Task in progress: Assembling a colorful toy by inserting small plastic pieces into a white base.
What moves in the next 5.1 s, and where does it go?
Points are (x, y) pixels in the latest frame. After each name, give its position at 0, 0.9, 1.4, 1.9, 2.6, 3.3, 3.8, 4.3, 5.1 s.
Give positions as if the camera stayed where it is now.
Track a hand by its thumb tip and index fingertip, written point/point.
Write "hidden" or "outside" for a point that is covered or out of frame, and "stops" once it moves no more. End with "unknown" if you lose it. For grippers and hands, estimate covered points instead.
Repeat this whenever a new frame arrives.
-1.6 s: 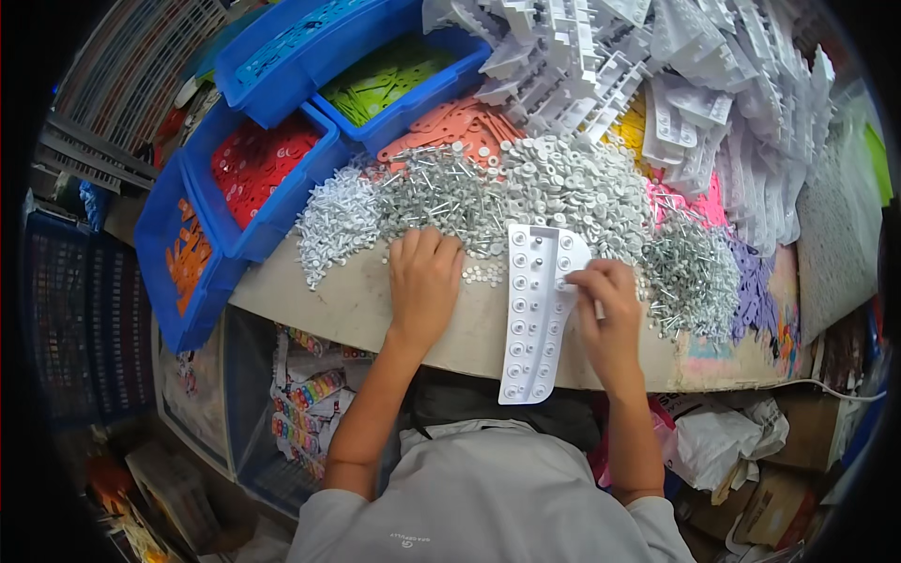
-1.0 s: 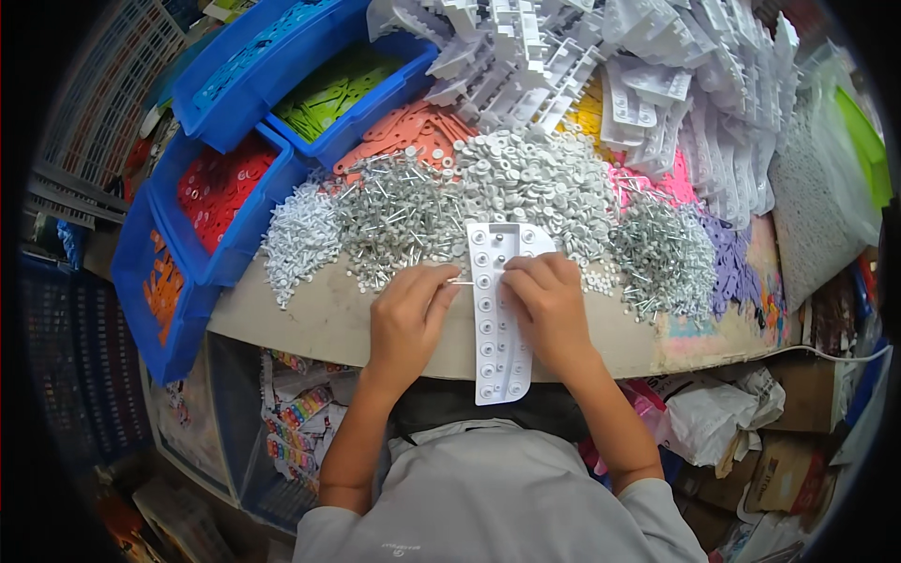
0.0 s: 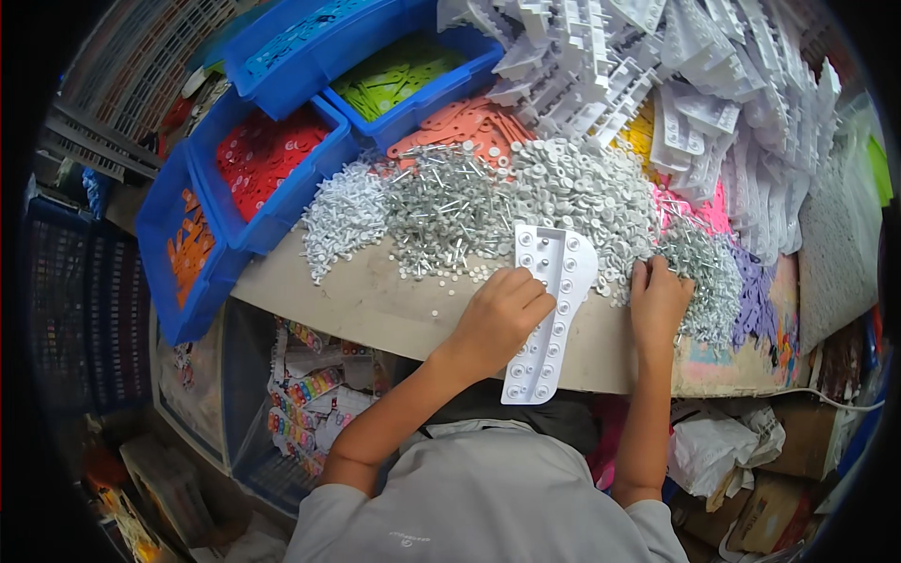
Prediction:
left hand: (538, 315)/(543, 306) (460, 268)/(462, 257) (478, 285)/(476, 273) (536, 333)/(527, 326) (537, 366)/(541, 353) (451, 272)/(453, 265) (523, 383)/(524, 375) (519, 390)/(531, 376) (501, 372)/(502, 349)
right hand: (641, 265)/(647, 272) (613, 306)/(617, 299) (552, 334)/(557, 325) (668, 279)/(671, 268) (665, 293)/(663, 282) (546, 372)/(547, 361) (558, 367)/(551, 358) (556, 364)/(552, 354) (583, 300)/(588, 291)

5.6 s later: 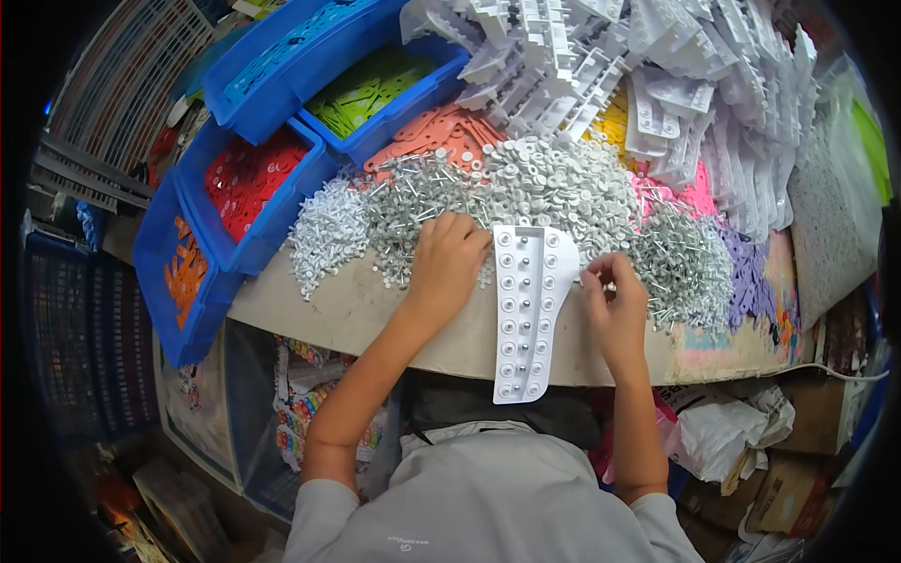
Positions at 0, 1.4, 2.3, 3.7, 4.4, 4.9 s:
left hand: (486, 252)/(484, 246) (507, 243)/(501, 235) (493, 229)/(493, 223) (516, 259)/(512, 252) (494, 221)/(493, 216) (492, 223)/(493, 218)
right hand: (587, 275)/(591, 273) (555, 242)/(557, 238) (555, 241)/(559, 240) (556, 263)/(561, 256) (578, 266)/(580, 257) (583, 279)/(587, 270)

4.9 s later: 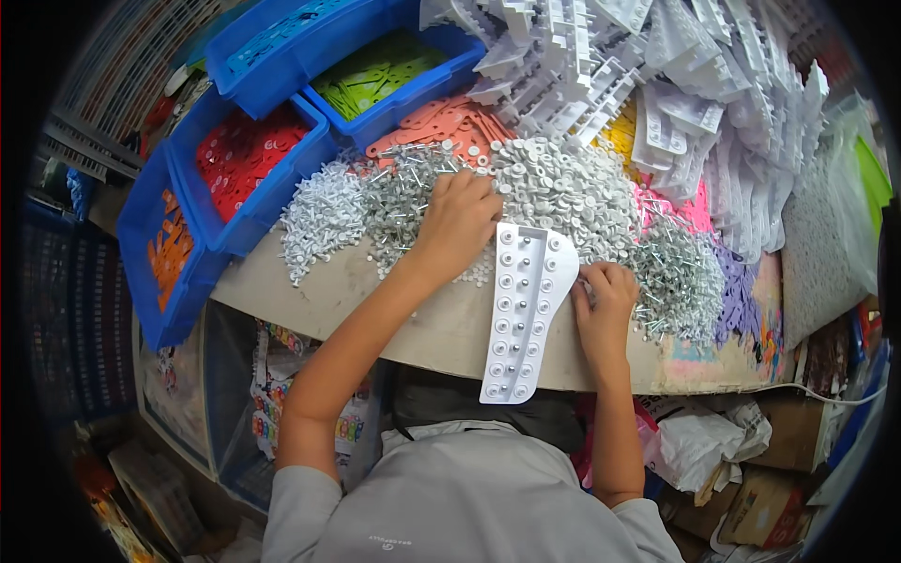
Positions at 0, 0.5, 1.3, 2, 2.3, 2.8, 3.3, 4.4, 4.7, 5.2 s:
left hand: (492, 221)/(494, 215) (508, 282)/(508, 277) (492, 232)/(486, 227) (486, 218)/(488, 205) (502, 308)/(506, 299) (507, 312)/(507, 302) (499, 211)/(492, 208) (489, 323)/(491, 306) (498, 331)/(504, 324) (502, 335)/(496, 328)
right hand: (578, 284)/(582, 275) (559, 289)/(560, 282) (551, 291)/(557, 286) (587, 293)/(590, 285) (573, 302)/(579, 295) (547, 311)/(552, 304) (552, 312)/(555, 304) (548, 334)/(550, 325) (543, 334)/(548, 326) (539, 337)/(543, 327)

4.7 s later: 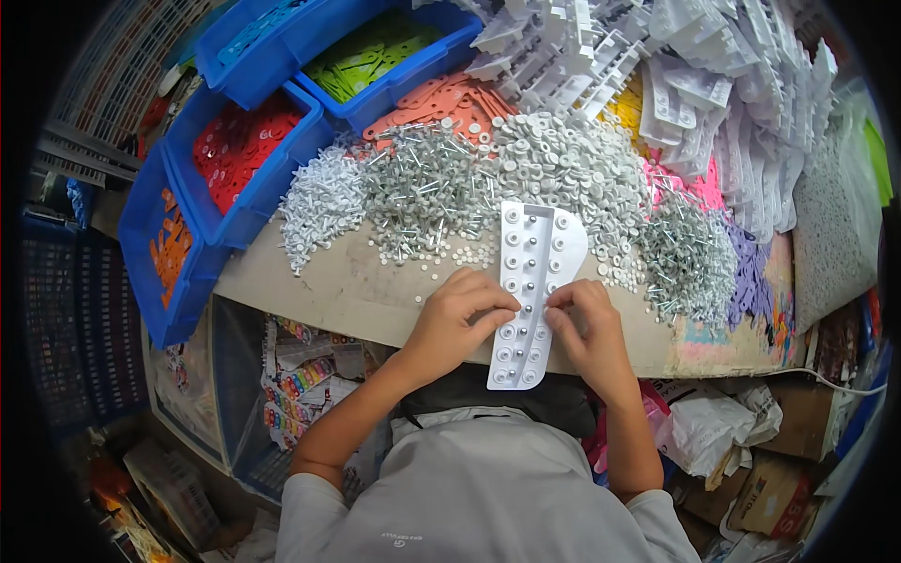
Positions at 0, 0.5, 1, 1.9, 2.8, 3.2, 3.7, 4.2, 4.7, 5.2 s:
left hand: (506, 314)/(512, 307) (510, 318)/(503, 311) (506, 185)/(502, 182) (501, 311)/(502, 300) (502, 328)/(506, 319) (495, 209)/(494, 203) (483, 215)/(483, 210) (499, 351)/(500, 344) (505, 361)/(501, 351) (491, 231)/(488, 222)
right hand: (553, 317)/(557, 308) (549, 319)/(552, 309) (605, 296)/(608, 291) (564, 323)/(567, 315) (545, 341)/(548, 331) (544, 338)/(546, 330) (626, 282)/(625, 279) (600, 307)/(603, 301) (540, 360)/(543, 352) (542, 358)/(546, 351)

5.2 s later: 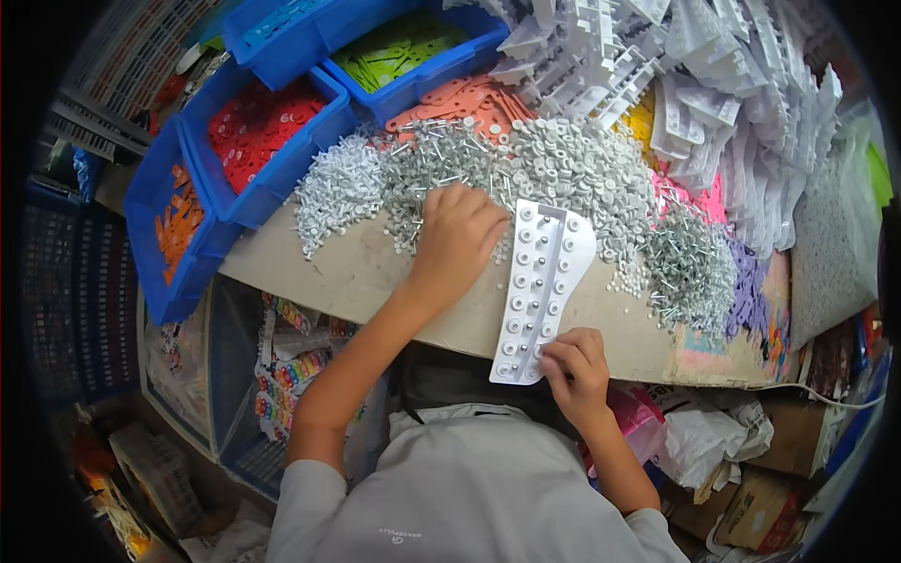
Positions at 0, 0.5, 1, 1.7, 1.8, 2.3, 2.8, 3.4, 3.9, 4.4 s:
white plastic xylophone base: (541, 291) (539, 292) (539, 292) (539, 292) (538, 292) (539, 292) (541, 291) (541, 291) (564, 278) (553, 297)
left hand: (503, 229)/(501, 220) (506, 219)/(506, 209) (485, 259)/(481, 252) (467, 272)/(472, 260) (469, 270)/(473, 260) (463, 277)/(464, 267) (500, 372)/(499, 366) (495, 371)/(495, 356) (522, 372)/(522, 316) (380, 321)/(366, 302)
right hand: (545, 356)/(550, 350) (619, 262)/(623, 256) (607, 290)/(612, 284) (550, 374)/(553, 368) (541, 379)/(542, 375) (531, 377)/(538, 371) (533, 376)/(542, 364) (529, 375)/(543, 359) (562, 358)/(573, 349) (307, 154)/(309, 148)

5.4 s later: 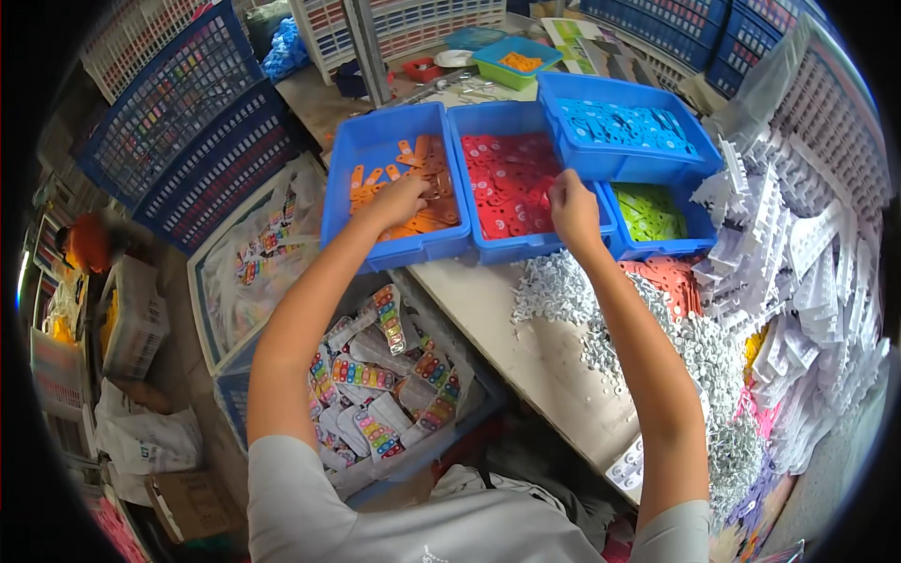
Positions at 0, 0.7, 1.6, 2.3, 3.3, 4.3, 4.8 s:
white plastic xylophone base: (636, 457) (636, 457) (644, 433) (652, 432) stops
red xylophone key: (546, 190) (660, 408) (670, 398) (672, 399) hidden (674, 401) (674, 401)
orange xylophone key: hidden (582, 330) (684, 375) (687, 388) hidden (686, 388) (686, 388)
blue xylophone key: hidden hidden hidden hidden (595, 126) (686, 333) (666, 413)
left hand: (424, 204)/(425, 195) (565, 322)/(578, 322) (672, 360)/(665, 357) (679, 377)/(688, 359) (606, 115)/(601, 115) (680, 317)/(676, 317) (662, 408)/(659, 402)
right hand: (552, 191)/(557, 190) (663, 418)/(660, 400) (680, 404)/(686, 405) (677, 403)/(709, 398) (613, 227)/(623, 219) (670, 428)/(678, 425) (653, 426)/(680, 417)

